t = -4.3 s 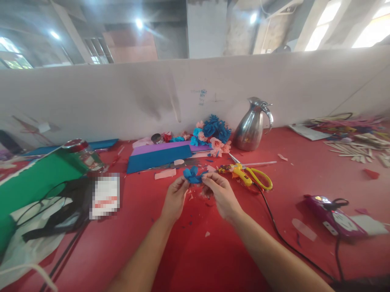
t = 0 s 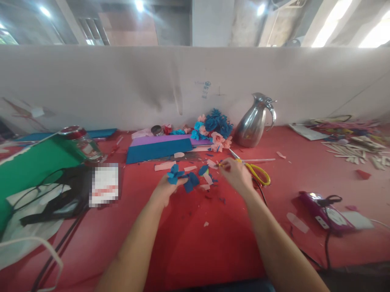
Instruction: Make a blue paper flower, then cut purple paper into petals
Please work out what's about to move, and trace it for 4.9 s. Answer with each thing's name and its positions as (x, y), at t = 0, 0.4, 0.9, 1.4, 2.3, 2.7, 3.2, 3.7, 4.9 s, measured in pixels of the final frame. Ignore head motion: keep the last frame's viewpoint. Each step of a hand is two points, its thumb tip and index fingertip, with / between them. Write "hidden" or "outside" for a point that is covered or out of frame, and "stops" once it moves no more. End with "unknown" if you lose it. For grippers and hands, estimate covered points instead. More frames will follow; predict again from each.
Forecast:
blue paper flower: (169, 173) (170, 174) (168, 172) (171, 172) (173, 175) (173, 176) (174, 176) (172, 177) (189, 164)
yellow hot glue gun: (235, 164) (228, 163) (190, 180) (186, 186) (191, 185) (190, 185) (191, 185) (208, 171) (237, 167)
blue paper petal: (183, 186) (179, 189) (176, 188) (177, 188) (178, 189) (178, 190) (178, 189) (178, 189) (207, 167)
right hand: (220, 172)/(219, 169) (232, 171)/(232, 170) (200, 179)/(206, 182) (200, 190)/(203, 189) (202, 189)/(205, 187) (201, 190)/(204, 188) (202, 190)/(204, 186) (211, 177)/(215, 179) (211, 164)/(209, 168)

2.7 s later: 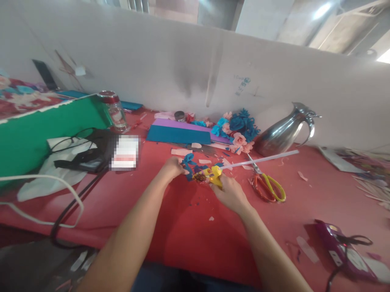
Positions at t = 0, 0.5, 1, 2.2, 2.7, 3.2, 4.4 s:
blue paper flower: (188, 161) (188, 162) (188, 162) (210, 154) (209, 159) (211, 163) (214, 163)
yellow hot glue gun: (213, 174) (213, 174) (231, 166) (275, 170) stops
blue paper petal: (189, 176) (189, 176) (191, 175) (228, 162) (226, 162) (227, 161) hidden
left hand: (189, 173)/(185, 169) (189, 173)/(187, 167) (192, 173)/(189, 167) (208, 163)/(207, 165) (215, 168)/(213, 169) (219, 171)/(217, 171) (217, 172)/(215, 172)
right hand: (213, 183)/(216, 182) (214, 183)/(216, 181) (226, 174)/(229, 177) (234, 161)/(228, 164) (230, 161)/(225, 162) (229, 162)/(223, 161) (215, 170)/(213, 166)

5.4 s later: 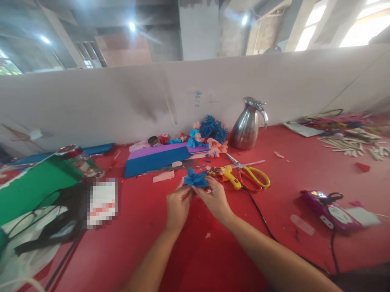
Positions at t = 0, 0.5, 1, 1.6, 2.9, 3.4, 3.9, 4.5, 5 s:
blue paper flower: (196, 178) (187, 177) (192, 181) (192, 180) (196, 182) (193, 181) (187, 178) (185, 175) (178, 170)
left hand: (193, 190)/(198, 194) (193, 186)/(195, 184) (197, 189)/(199, 186) (195, 188)/(197, 185) (191, 189)/(196, 197) (193, 189)/(198, 190) (192, 188)/(195, 186) (192, 186)/(194, 186) (185, 180)/(186, 181)
right hand: (195, 185)/(194, 190) (202, 179)/(195, 179) (201, 176)/(201, 181) (201, 180)/(199, 181) (194, 186)/(191, 186) (195, 187)/(192, 189) (195, 187)/(189, 184) (199, 186)/(193, 185) (219, 173)/(217, 170)

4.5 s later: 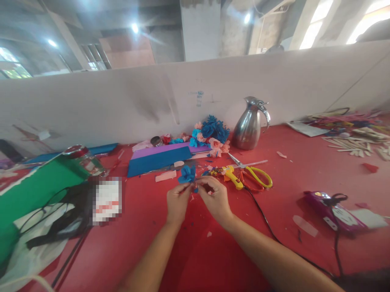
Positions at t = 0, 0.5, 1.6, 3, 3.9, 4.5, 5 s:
blue paper flower: (187, 174) (180, 169) (179, 169) (182, 172) (183, 170) (190, 172) (196, 173)
yellow hot glue gun: (231, 175) (231, 175) hidden (206, 175) (226, 175) (237, 174) (237, 174)
left hand: (194, 186)/(195, 185) (187, 180)/(188, 180) (183, 180)/(180, 180) (185, 181)/(185, 182) (186, 181)/(186, 182) (192, 184)/(192, 184) (197, 186)/(199, 183)
right hand: (200, 186)/(195, 184) (221, 172)/(219, 170) unknown

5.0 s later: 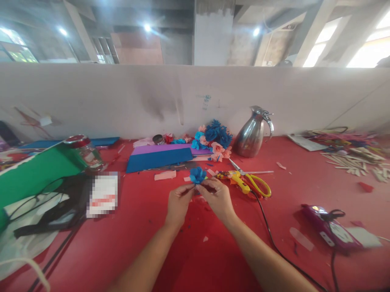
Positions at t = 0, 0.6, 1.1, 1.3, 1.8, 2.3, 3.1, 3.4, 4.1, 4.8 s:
blue paper flower: (197, 175) (194, 186) (194, 186) (194, 186) (191, 184) (186, 181) (192, 183) (178, 174) (173, 175) (171, 179)
left hand: (198, 188)/(200, 186) (195, 189)/(195, 189) (195, 189)/(194, 192) (197, 190)/(195, 194) (195, 188)/(194, 190) (192, 186)/(189, 183) (195, 189)/(193, 188) (184, 179)/(183, 177) (186, 181)/(183, 178) (191, 184)/(186, 184)
right hand: (198, 186)/(196, 189) (203, 190)/(195, 195) (202, 191)/(196, 197) (203, 191)/(199, 198) (200, 191)/(195, 197) (198, 190)/(192, 189) (199, 190)/(195, 194) (203, 189)/(202, 189) (200, 191)/(198, 192) (195, 188)/(197, 192)

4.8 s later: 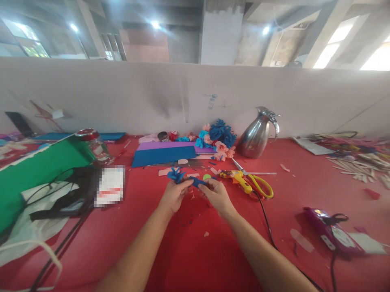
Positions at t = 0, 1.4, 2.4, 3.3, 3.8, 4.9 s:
blue paper flower: (175, 174) (176, 178) (177, 181) (179, 181) stops
yellow hot glue gun: (241, 179) (238, 176) (210, 183) (207, 185) (204, 188) (242, 179)
blue paper petal: (196, 182) (191, 193) (185, 199) (186, 199) (184, 200) (192, 199)
left hand: (194, 180)/(189, 180) (192, 189)/(187, 183) (185, 195)/(184, 190) (186, 195)/(186, 192) (185, 196)/(186, 192) (192, 194)/(190, 186)
right hand: (198, 184)/(199, 189) (240, 183)/(243, 179) (208, 190)/(215, 195) (206, 191)/(214, 197) (204, 194)/(211, 198) (218, 179)/(215, 179)

